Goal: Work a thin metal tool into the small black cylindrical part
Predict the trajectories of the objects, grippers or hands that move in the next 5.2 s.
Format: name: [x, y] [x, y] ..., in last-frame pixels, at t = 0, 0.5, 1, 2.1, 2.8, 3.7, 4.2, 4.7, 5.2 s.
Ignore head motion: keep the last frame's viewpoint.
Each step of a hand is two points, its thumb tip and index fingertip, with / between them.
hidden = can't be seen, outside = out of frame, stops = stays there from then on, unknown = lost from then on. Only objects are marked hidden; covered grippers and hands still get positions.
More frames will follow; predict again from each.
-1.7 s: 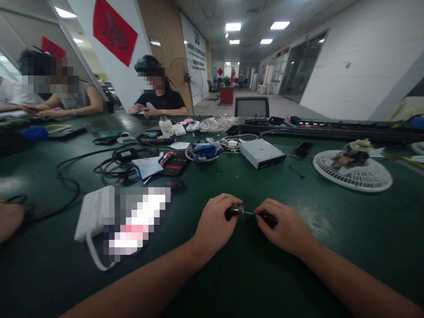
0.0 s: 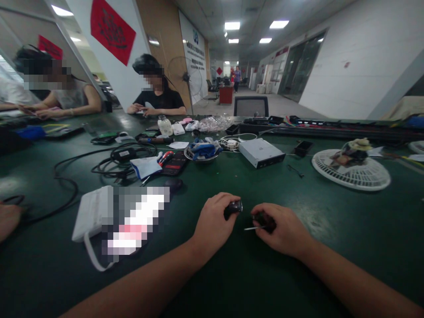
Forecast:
small black cylindrical part: [234, 208] [235, 208] [241, 215] [236, 209] [237, 214] [240, 214] [244, 220] [245, 217] [236, 211]
small screwdriver with dark handle: [263, 226] [266, 213] [269, 215] [267, 212] [266, 216] [267, 217] [267, 216] [267, 215] [265, 212]
left hand: [235, 213]/[242, 202] [236, 213]/[243, 203] [242, 220]/[249, 209] [236, 213]/[241, 205] [234, 215]/[246, 207] [240, 219]/[248, 205] [247, 225]/[254, 216] [246, 222]/[253, 211] [235, 215]/[242, 206]
right hand: [259, 225]/[253, 216] [260, 213]/[250, 204] [257, 216]/[253, 209] [262, 213]/[259, 211] [260, 217]/[253, 214] [259, 218]/[253, 215] [256, 216]/[260, 217] [258, 217]/[257, 213] [260, 214]/[257, 212]

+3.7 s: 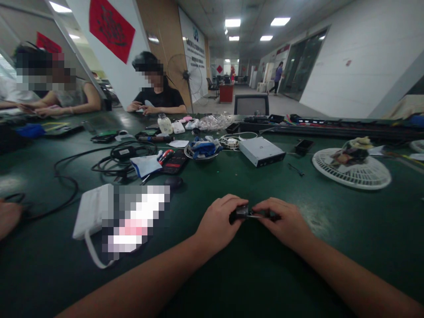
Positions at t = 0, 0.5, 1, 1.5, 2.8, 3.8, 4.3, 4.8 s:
small black cylindrical part: [240, 213] [244, 218] [244, 216] [236, 209] [233, 206] [242, 216] [246, 223] [240, 210]
left hand: [240, 218]/[248, 204] [247, 224]/[253, 214] [246, 221]/[253, 209] [235, 213]/[242, 205] [234, 210]/[241, 200] [244, 222]/[251, 211] [248, 228]/[257, 218] [241, 215]/[247, 202]

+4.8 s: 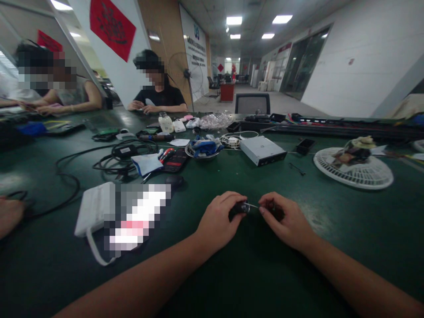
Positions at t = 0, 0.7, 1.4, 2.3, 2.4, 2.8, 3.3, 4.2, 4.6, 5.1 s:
small black cylindrical part: [240, 208] [238, 207] [239, 210] [242, 211] [242, 211] [242, 207] [244, 210] [241, 209] [245, 217] [250, 224]
left hand: [242, 214]/[248, 201] [237, 212]/[244, 204] [236, 212]/[246, 205] [236, 214]/[250, 205] [237, 214]/[250, 204] [239, 211]/[248, 198] [239, 214]/[251, 204] [240, 213]/[248, 201] [247, 222]/[254, 210] [249, 228]/[261, 217]
right hand: [262, 211]/[259, 208] [261, 212]/[257, 211] [261, 215]/[257, 214] [261, 215]/[257, 215] [261, 215]/[257, 215] [259, 210]/[255, 208] [259, 211]/[257, 211] [259, 211]/[256, 208] [257, 214]/[255, 214] [258, 219]/[257, 216]

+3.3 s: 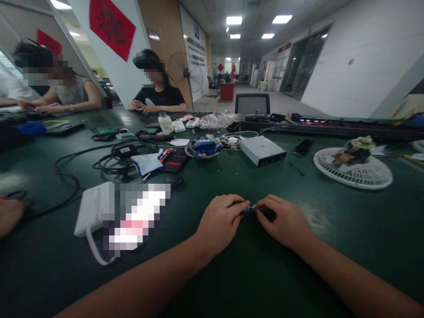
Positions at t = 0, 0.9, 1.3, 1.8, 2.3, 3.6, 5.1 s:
small black cylindrical part: [244, 210] [241, 209] [245, 216] [250, 224] [248, 221] [238, 210] [237, 208]
left hand: [239, 214]/[250, 204] [240, 213]/[248, 201] [246, 222]/[253, 209] [249, 228]/[261, 217] [250, 227]/[258, 217] [237, 213]/[245, 205] [238, 212]/[244, 203]
right hand: [259, 211]/[256, 211] [259, 211]/[256, 208] [257, 214]/[255, 214] [258, 218]/[257, 216] [258, 221]/[254, 212] [260, 214]/[258, 214] [257, 208]/[255, 205]

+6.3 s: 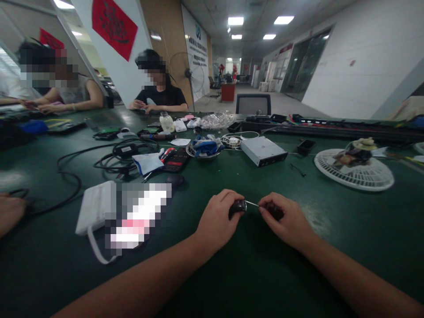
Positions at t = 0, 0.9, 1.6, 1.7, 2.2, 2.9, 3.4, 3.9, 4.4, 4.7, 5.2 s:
small black cylindrical part: [238, 206] [239, 210] [238, 208] [239, 212] [241, 211] [238, 209] [246, 216] [252, 221] [251, 217] [236, 204] [238, 210]
left hand: [240, 212]/[245, 201] [239, 212]/[245, 205] [239, 213]/[246, 206] [239, 214]/[247, 206] [238, 214]/[247, 207] [237, 212]/[245, 205] [247, 223]/[255, 212] [250, 228]/[262, 215] [250, 224]/[259, 213] [238, 210]/[242, 198] [235, 212]/[244, 206]
right hand: [262, 210]/[259, 208] [261, 214]/[258, 214] [261, 215]/[257, 215] [261, 215]/[257, 215] [261, 213]/[258, 212] [255, 216]/[256, 214] [256, 217]/[255, 215] [257, 217]/[257, 218] [258, 215]/[258, 213] [263, 208]/[260, 208] [260, 216]/[256, 215]

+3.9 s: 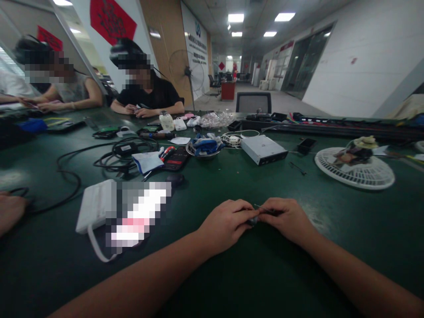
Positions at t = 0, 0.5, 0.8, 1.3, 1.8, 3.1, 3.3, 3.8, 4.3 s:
small black cylindrical part: [252, 220] [251, 216] [236, 203] [238, 208] [239, 209] [242, 213] [243, 209] stops
small screwdriver with dark handle: [268, 212] [269, 211] [268, 205] [265, 213] [266, 211] [265, 215] [264, 212] [260, 210] [258, 215]
left hand: [250, 226]/[262, 214] [251, 223]/[259, 211] [238, 208]/[242, 196] [235, 211]/[244, 205] [238, 213]/[246, 206] [240, 218]/[250, 208] [242, 216]/[252, 203] [250, 218]/[250, 199] [251, 218]/[246, 206]
right hand: [257, 216]/[257, 217] [259, 214]/[258, 211] [263, 207]/[260, 206] [260, 214]/[256, 213] [260, 213]/[256, 212] [261, 215]/[259, 215] [260, 212]/[259, 213] [256, 212]/[259, 216] [260, 217]/[254, 217]

